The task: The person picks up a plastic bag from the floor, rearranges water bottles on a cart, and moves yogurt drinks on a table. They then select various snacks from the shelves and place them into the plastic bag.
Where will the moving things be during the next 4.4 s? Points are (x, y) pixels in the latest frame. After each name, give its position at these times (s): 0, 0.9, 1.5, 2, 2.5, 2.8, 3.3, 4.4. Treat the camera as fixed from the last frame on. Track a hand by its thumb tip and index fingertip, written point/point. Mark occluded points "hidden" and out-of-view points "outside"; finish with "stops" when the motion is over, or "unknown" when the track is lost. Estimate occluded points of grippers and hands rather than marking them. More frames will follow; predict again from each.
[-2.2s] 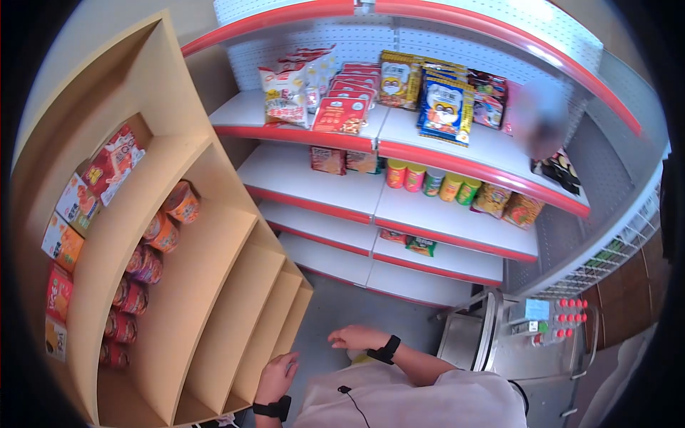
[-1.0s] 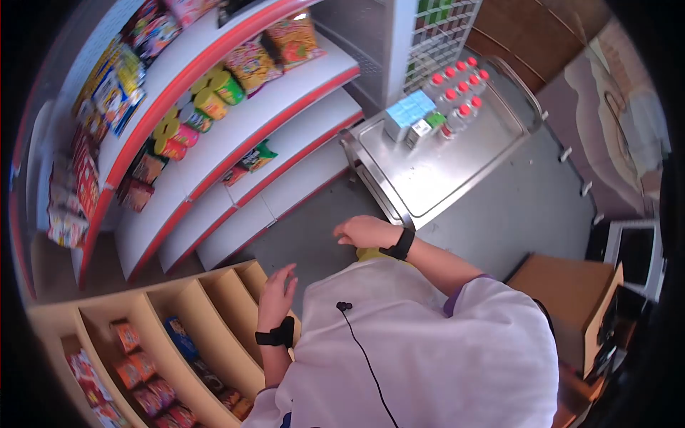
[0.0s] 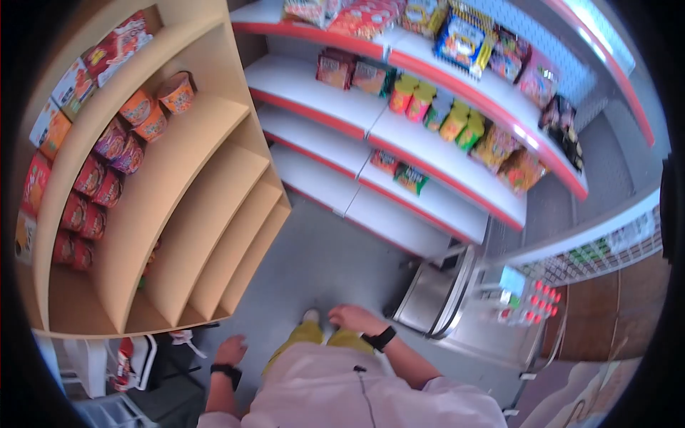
white plastic bag with orange print: hidden hidden hidden (176, 314) (176, 314) (176, 314) (177, 337) (217, 374)
left hand: (246, 347)/(243, 339) (278, 378)/(271, 371) (273, 375)/(266, 370) (349, 422)/(346, 423) (324, 419)/(322, 419) (329, 408)/(330, 408) (319, 383)/(322, 382) (207, 379)/(207, 374)
right hand: (331, 321)/(331, 316) (360, 324)/(358, 321) (329, 320)/(328, 317) (258, 349)/(258, 347) (213, 355)/(207, 353) (187, 343)/(185, 338) (181, 355)/(174, 355) (220, 378)/(215, 380)

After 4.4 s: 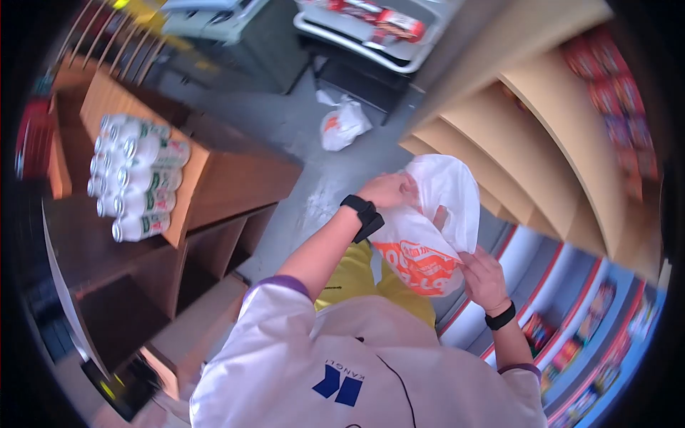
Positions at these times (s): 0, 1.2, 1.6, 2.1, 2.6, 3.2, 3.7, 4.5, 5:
white plastic bag with orange print: (430, 225) (321, 255) (278, 261) (283, 261) (283, 244) (287, 231) (319, 166) (532, 275) (555, 350)
knotted white plastic bag with orange print: (345, 125) (345, 125) (345, 125) (333, 136) (322, 93) (367, 77) (375, 81) hidden hidden
left hand: (415, 202)/(409, 189) (309, 246)/(318, 230) (266, 270)/(266, 253) (272, 276)/(265, 274) (272, 261)/(264, 259) (273, 251)/(268, 246) (309, 175)/(305, 168) (585, 276)/(593, 256) (589, 339)/(599, 343)
right hand: (466, 274)/(463, 265) (390, 290)/(384, 286) (363, 187)/(376, 178) (350, 171)/(363, 161) (342, 121)/(343, 109) (389, 77)/(398, 73) (373, 157)/(374, 149) (517, 306)/(525, 299) (554, 369)/(557, 360)

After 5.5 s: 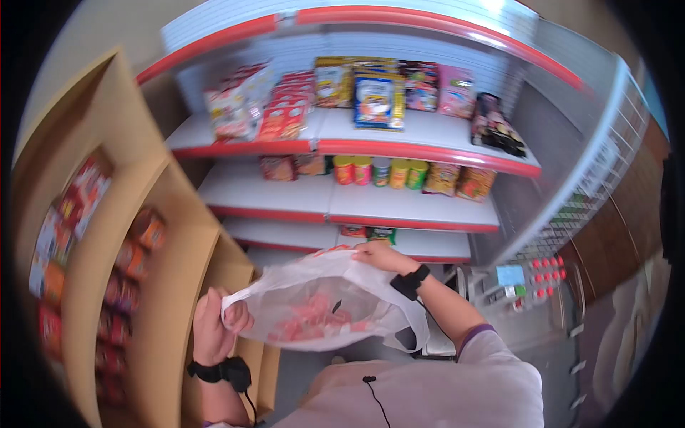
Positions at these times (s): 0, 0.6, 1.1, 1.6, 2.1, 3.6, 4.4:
white plastic bag with orange print: (323, 306) (366, 262) (410, 207) (433, 201) (422, 199) (387, 192) (439, 197)
first bunch of long black snack packs: (500, 131) (500, 131) (499, 123) (503, 123) (500, 118) (509, 144) (375, 280)
left hand: (210, 288)/(227, 316) (313, 236)/(315, 203) (383, 199)/(373, 175) (395, 181)/(388, 162) (381, 178)/(381, 159) (364, 167)/(364, 150) (441, 216)/(426, 190)
right hand: (353, 258)/(355, 257) (514, 129)/(526, 133) (492, 119)/(505, 118) (501, 136)/(511, 127) (501, 140)/(516, 125) (525, 169)/(512, 166) (362, 268)/(353, 239)

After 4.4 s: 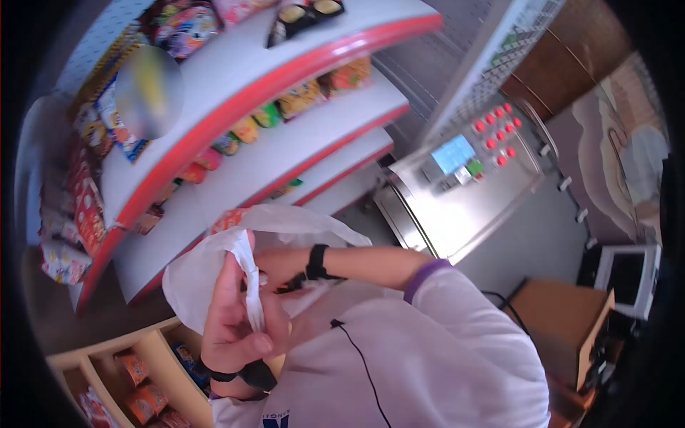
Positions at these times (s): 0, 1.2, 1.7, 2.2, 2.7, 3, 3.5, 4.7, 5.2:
white plastic bag with orange print: (252, 257) (246, 297) (184, 300) (180, 296) (230, 313) (236, 312) (223, 309) (205, 332) (189, 336)
first bunch of long black snack packs: (294, 282) (247, 307) (195, 313) (191, 302) hidden hidden hidden hidden hidden
second bunch of long black snack packs: (305, 18) (304, 3) outside (324, 272) (246, 310) (247, 324) (236, 321) (221, 339) (217, 336)
bunch of pink and dark cartoon snack bags: (209, 16) (209, 16) (209, 16) (209, 16) (209, 16) outside outside outside (316, 284)
left hand: (265, 341)/(233, 236) (220, 305)/(207, 274) (159, 301)/(135, 263) (217, 322)/(196, 262) (192, 321)/(168, 272) (210, 339)/(181, 294) (204, 343)/(177, 308) (185, 350)/(161, 316) (189, 342)/(154, 295)
right hand: (268, 302)/(237, 269) (288, 12)/outside (417, 0)/outside (275, 277)/(250, 250) (280, 321)/(254, 318) outside outside outside (285, 276)/(261, 255)

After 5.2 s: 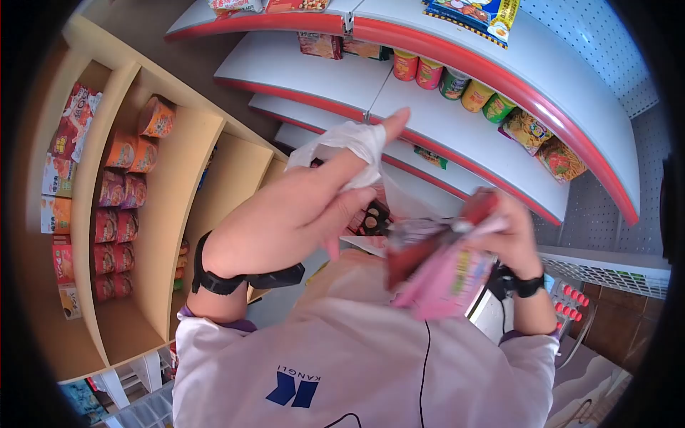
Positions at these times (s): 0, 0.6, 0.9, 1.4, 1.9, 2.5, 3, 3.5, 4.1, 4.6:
white plastic bag with orange print: (364, 193) (433, 199) (402, 233) (328, 220) (309, 213) (300, 205) (403, 233) (421, 252) (346, 215) (293, 214)
bunch of pink and dark cartoon snack bags: (441, 262) (410, 247) (393, 238) (350, 227) (327, 215) hidden hidden hidden hidden hidden
first bunch of blue raccoon snack packs: (471, 15) (471, 15) (471, 15) outside outside (408, 224) (397, 224) (385, 223) hidden hidden
second bunch of blue raccoon snack packs: outside outside outside outside outside outside outside outside outside (539, 35)
left hand: (356, 196)/(381, 119) (430, 243)/(437, 148) (359, 223)/(356, 150) (320, 232)/(307, 162) (276, 210)/(262, 140) (323, 252)/(346, 144) (450, 292)/(459, 191) (363, 256)/(365, 173) (296, 242)/(270, 154) (259, 227)/(244, 125)
right hand: (467, 244)/(473, 212) (344, 198)/(339, 185) (444, 211)/(423, 177) outside outside (404, 202)/(410, 184) (317, 239)/(309, 227) (469, 123)/(438, 95) outside (583, 39)/(576, 22)

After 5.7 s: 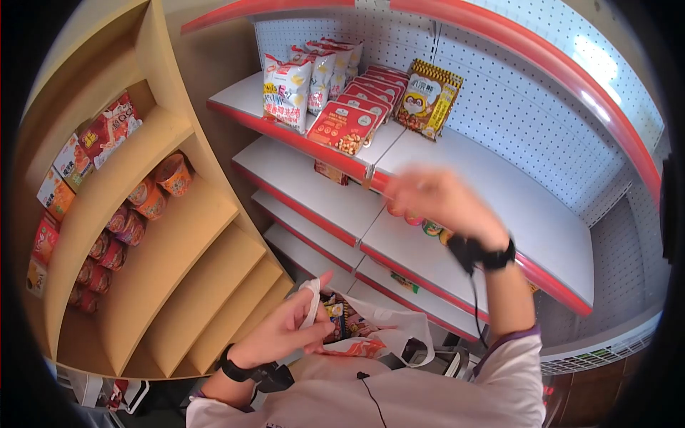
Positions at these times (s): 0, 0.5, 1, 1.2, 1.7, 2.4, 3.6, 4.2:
white plastic bag with orange print: (364, 330) (311, 311) (300, 308) (317, 306) (368, 304) (315, 308) (276, 322) (277, 313)
second bunch of blue raccoon snack packs: (338, 319) (295, 306) (301, 303) (303, 301) hidden hidden hidden hidden
bunch of yellow-brown raccoon snack packs: (428, 100) (426, 99) (458, 123) (404, 244) (356, 278) (296, 316) (273, 323) (288, 320)
left hand: (328, 328)/(328, 276) (285, 327)/(276, 269) (269, 307)/(264, 254) (287, 312)/(289, 251) (325, 328)/(334, 264) (267, 318)/(263, 264) (275, 303)/(256, 269) (232, 259)/(241, 261)
right hand: (400, 204)/(394, 196) (430, 98)/(436, 94) (480, 111)/(477, 102) (431, 246)/(422, 222) (313, 307)/(308, 297) (391, 293)/(401, 276) (253, 296)/(256, 295) (265, 245)/(251, 229)

